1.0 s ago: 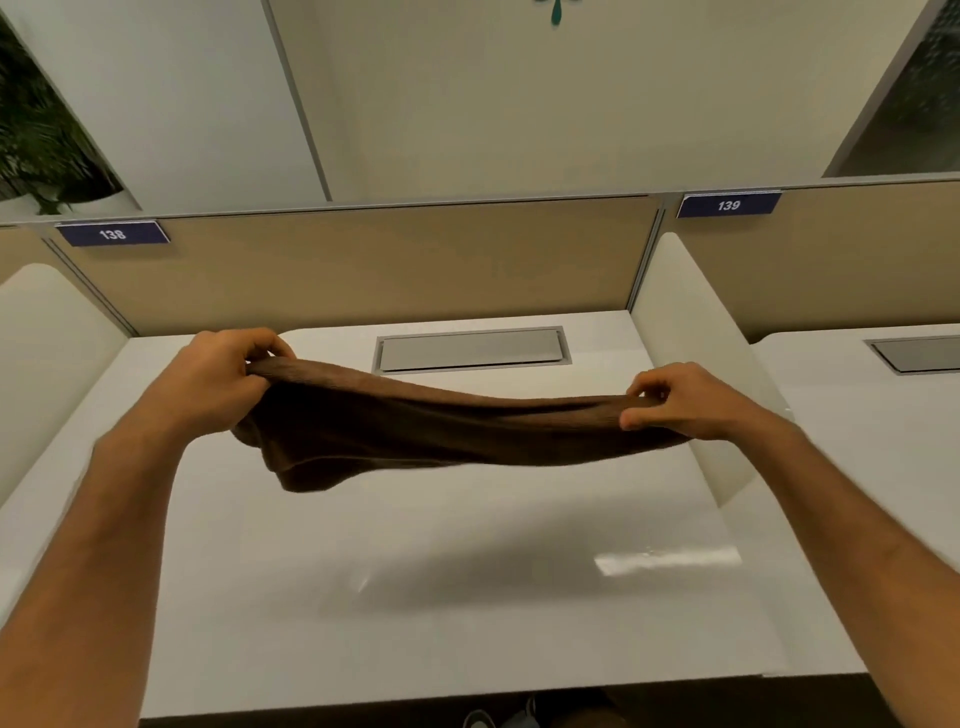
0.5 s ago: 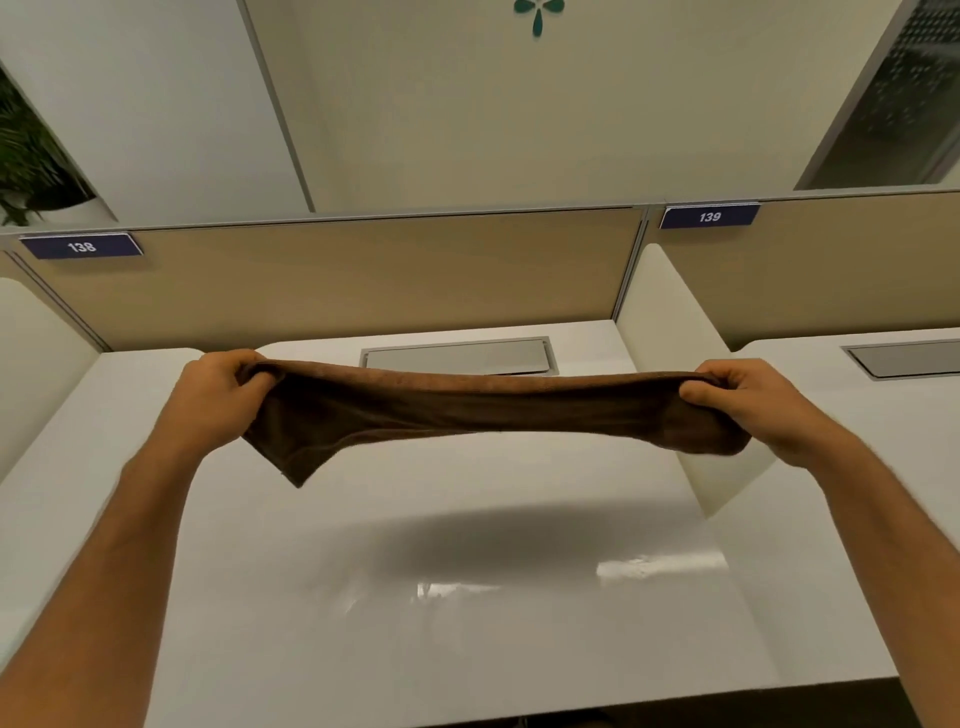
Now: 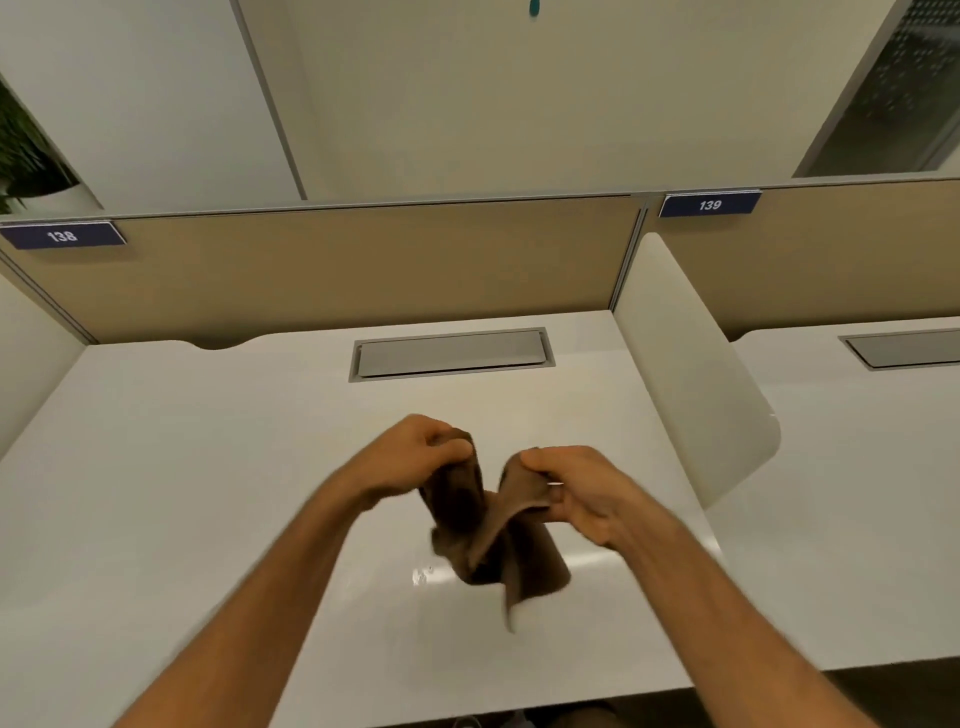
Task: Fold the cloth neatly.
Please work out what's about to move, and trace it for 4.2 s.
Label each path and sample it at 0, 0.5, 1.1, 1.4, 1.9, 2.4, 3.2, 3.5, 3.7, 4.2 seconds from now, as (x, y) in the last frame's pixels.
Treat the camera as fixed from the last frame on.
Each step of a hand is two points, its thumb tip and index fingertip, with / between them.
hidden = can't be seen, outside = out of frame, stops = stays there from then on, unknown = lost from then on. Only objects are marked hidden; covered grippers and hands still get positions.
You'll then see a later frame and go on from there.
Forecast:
brown cloth: (495, 533) (471, 500) (456, 490) (444, 445) (461, 496) (497, 517) (552, 462) (541, 461) (580, 458) (630, 416)
left hand: (480, 448)/(469, 469) (466, 448)/(476, 442) (389, 438)/(420, 429) (365, 425)/(385, 418) (386, 387)/(403, 397) (449, 500)/(441, 449) (511, 443)/(545, 472) (530, 459)/(535, 449) (565, 476)/(576, 458) (612, 430)/(608, 422)
right hand: (521, 465)/(509, 473) (547, 423)/(533, 428) (505, 492)/(502, 502) (588, 419)/(567, 407) (538, 495)/(531, 477) (580, 502)/(579, 487) (494, 506)/(495, 485) (593, 441)/(602, 435) (597, 458)/(588, 458) (646, 422)/(650, 404)

